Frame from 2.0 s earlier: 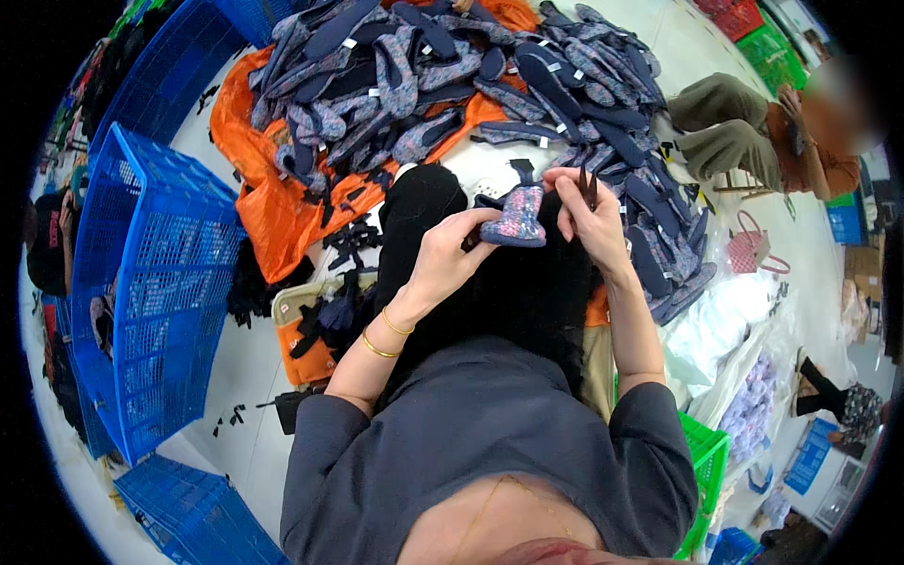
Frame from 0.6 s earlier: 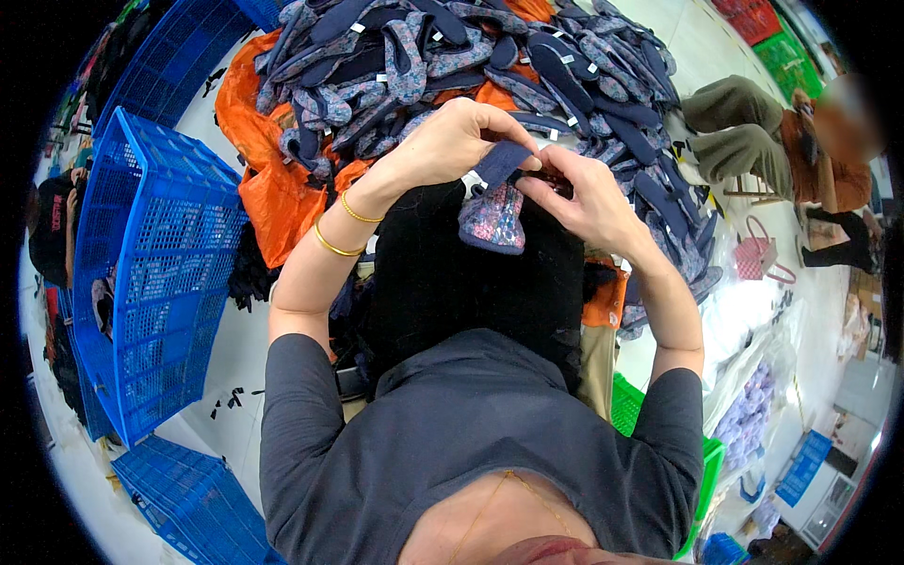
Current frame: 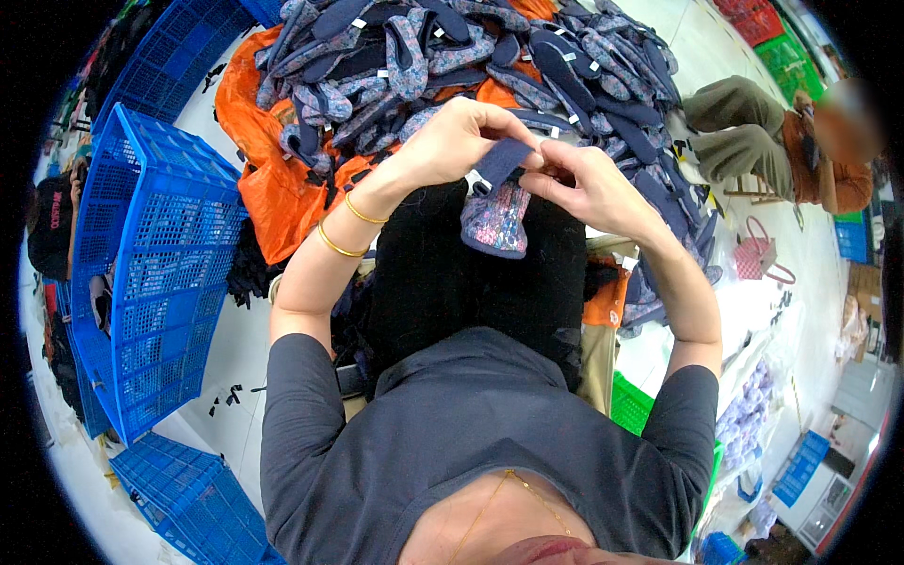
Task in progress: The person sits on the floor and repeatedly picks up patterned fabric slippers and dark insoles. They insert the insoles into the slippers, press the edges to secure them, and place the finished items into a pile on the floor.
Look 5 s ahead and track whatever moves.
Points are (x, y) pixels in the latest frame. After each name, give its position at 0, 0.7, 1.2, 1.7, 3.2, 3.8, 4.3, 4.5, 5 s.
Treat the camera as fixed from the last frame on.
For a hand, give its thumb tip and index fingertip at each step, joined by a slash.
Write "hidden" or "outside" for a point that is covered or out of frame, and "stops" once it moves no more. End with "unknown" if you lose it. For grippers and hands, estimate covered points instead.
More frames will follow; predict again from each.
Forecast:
floral slipper with navy sole: (497, 202) (485, 231) (473, 243) (511, 159) (508, 228) (463, 89) hidden hidden hidden
floral slipper with navy sole: hidden hidden hidden hidden hidden hidden (655, 255) (656, 245) (561, 119)
dark thread snips: (557, 172) (563, 193) (521, 224) (580, 216) hidden hidden hidden hidden (628, 134)
left hand: (528, 160)/(532, 151) (506, 224)/(506, 211) (486, 232)/(494, 218) (513, 272)/(533, 266) (493, 266)/(503, 223) (458, 105)/(461, 85) (449, 86)/(441, 90) (472, 101)/(459, 108) (576, 120)/(563, 76)
right hand: (526, 186)/(536, 176) (556, 208)/(556, 186) (504, 235)/(509, 207) (566, 213)/(548, 200) (566, 204)/(564, 180) (642, 176)/(638, 169) (663, 260)/(671, 254) (665, 254)/(669, 254) (604, 130)/(601, 138)

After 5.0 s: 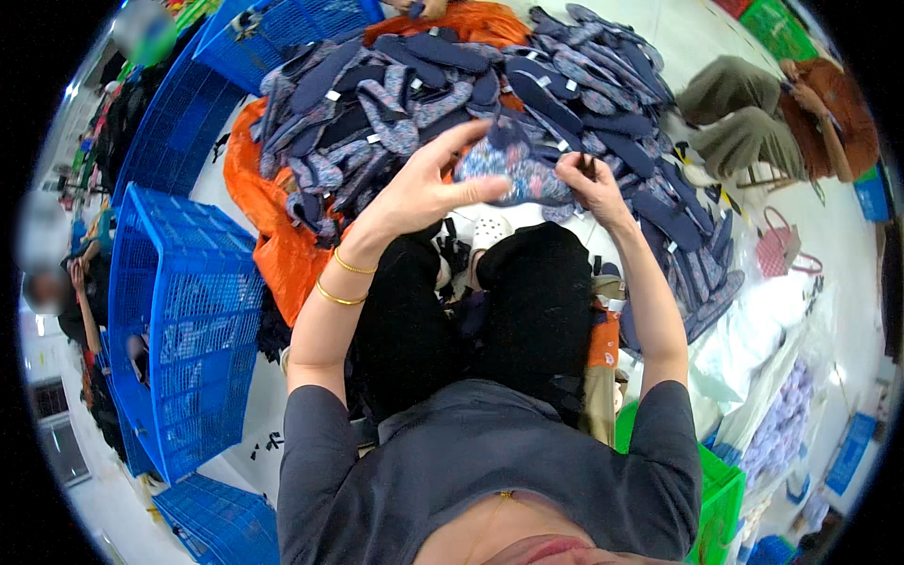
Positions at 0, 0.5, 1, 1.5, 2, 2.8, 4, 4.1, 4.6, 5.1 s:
floral slipper with navy sole: (508, 172) (465, 297) (433, 284) (456, 304) (453, 292) (454, 292) (456, 289) (457, 286) (509, 211) (425, 257)
dark thread snips: (588, 168) (479, 285) (479, 257) (471, 259) (503, 280) (483, 274) (469, 301) (500, 294) (510, 307) (520, 319)
left hand: (499, 186)/(489, 132) (464, 307)/(457, 291) (423, 300)/(413, 287) (460, 300)/(459, 274) (451, 256)/(458, 246) (456, 249)/(463, 242) (446, 320)/(451, 300) (448, 324)/(449, 303) (473, 360)/(489, 354) (428, 297)/(430, 254)
right hand: (560, 171)/(560, 179) (479, 300)/(468, 274) (456, 275)/(463, 257) (444, 273)/(452, 264) (487, 290)/(495, 267) (457, 287)/(465, 271) (462, 305)/(470, 288) (482, 290)/(487, 277) (546, 287)/(501, 268) (489, 332)/(509, 291)

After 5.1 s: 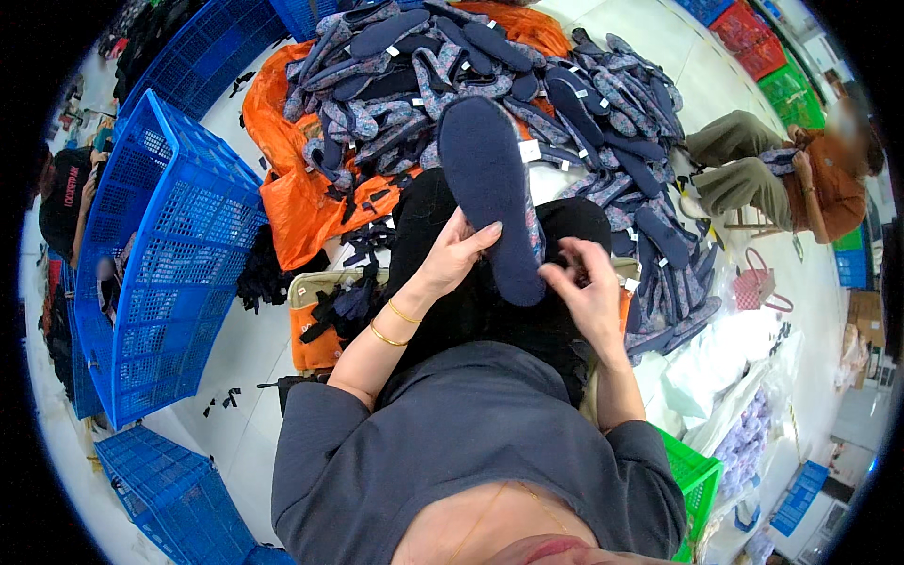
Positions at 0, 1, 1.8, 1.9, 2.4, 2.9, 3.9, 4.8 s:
floral slipper with navy sole: (492, 198) (519, 250) (524, 245) (523, 246) (513, 250) (515, 260) (505, 252) (535, 163)
dark thread snips: (573, 266) (600, 218) (568, 230) (569, 230) (607, 208) (595, 205) (647, 212) (632, 147)
left hand: (499, 227)/(501, 194) (512, 275)/(505, 251) (514, 278)/(507, 253) (512, 278)/(505, 252) (500, 273)/(511, 251) (501, 285)/(508, 257) (494, 270)/(503, 254) (526, 191)/(512, 180)
right hand: (544, 274)/(566, 240) (565, 210)/(567, 208) (553, 232)/(569, 218) (553, 230)/(568, 218) (603, 211)/(603, 204) (592, 220)/(590, 207) (638, 191)/(623, 203) (613, 139)/(600, 144)

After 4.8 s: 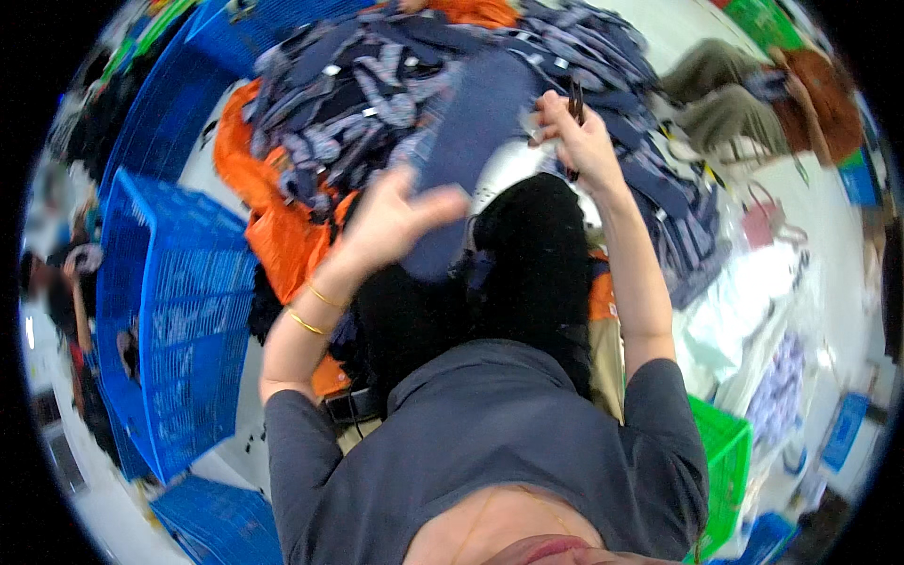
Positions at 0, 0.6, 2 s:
floral slipper with navy sole: hidden (641, 220) (459, 195)
dark thread snips: (575, 107) hidden (544, 212)
left hand: (456, 193)/(446, 181) (463, 146)/(466, 120) (460, 230)/(446, 191)
right hand: (548, 105)/(540, 114) (644, 206)/(648, 202) (512, 209)/(508, 195)

